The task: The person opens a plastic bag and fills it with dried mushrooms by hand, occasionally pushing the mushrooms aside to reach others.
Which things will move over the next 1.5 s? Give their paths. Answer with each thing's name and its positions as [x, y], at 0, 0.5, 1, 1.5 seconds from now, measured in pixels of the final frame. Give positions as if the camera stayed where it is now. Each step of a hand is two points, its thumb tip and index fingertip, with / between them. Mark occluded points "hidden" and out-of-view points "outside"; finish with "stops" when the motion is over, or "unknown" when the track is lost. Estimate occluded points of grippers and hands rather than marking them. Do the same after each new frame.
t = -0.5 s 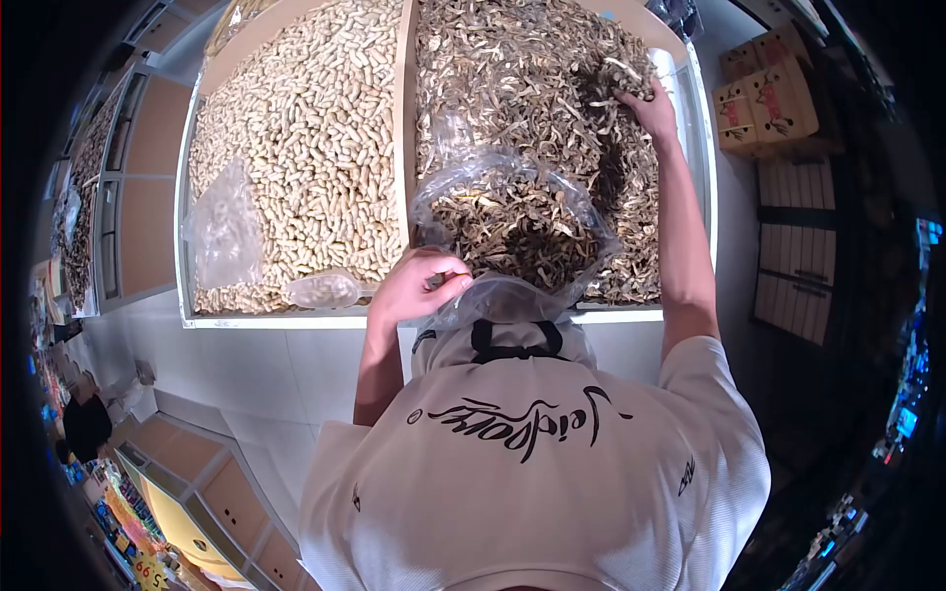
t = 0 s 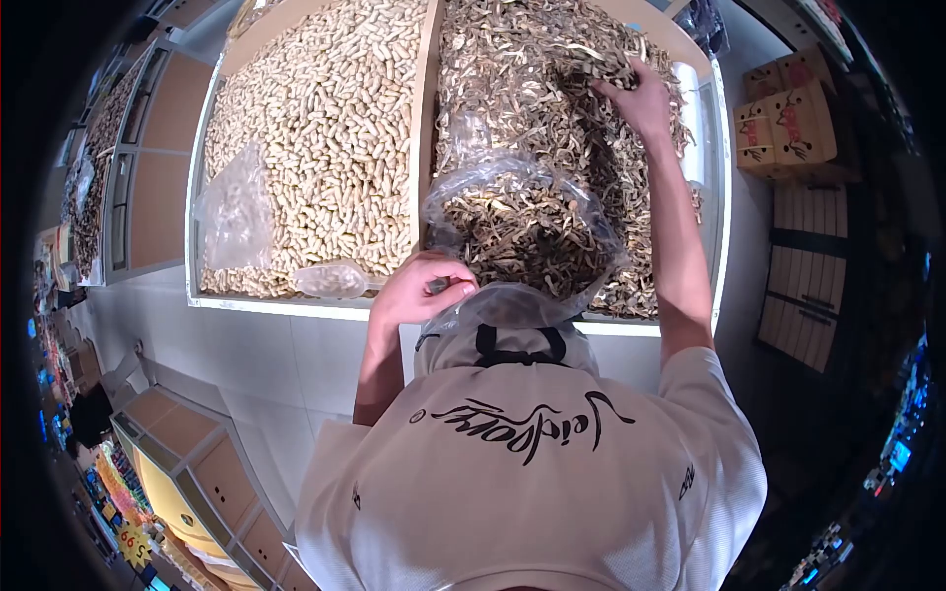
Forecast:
clear plastic bag of dried mushrooms: [520, 239] [506, 246] [507, 268] [493, 277]
handful of dried mushroom slices: hidden [505, 73] [521, 153] [538, 245]
left hand: [471, 288]/[470, 286] [474, 312]/[473, 313] [474, 402]/[489, 405] [457, 363]/[468, 360]
right hand: [592, 84]/[615, 69] [495, 89]/[489, 56] [527, 161]/[516, 141] [532, 287]/[534, 223]

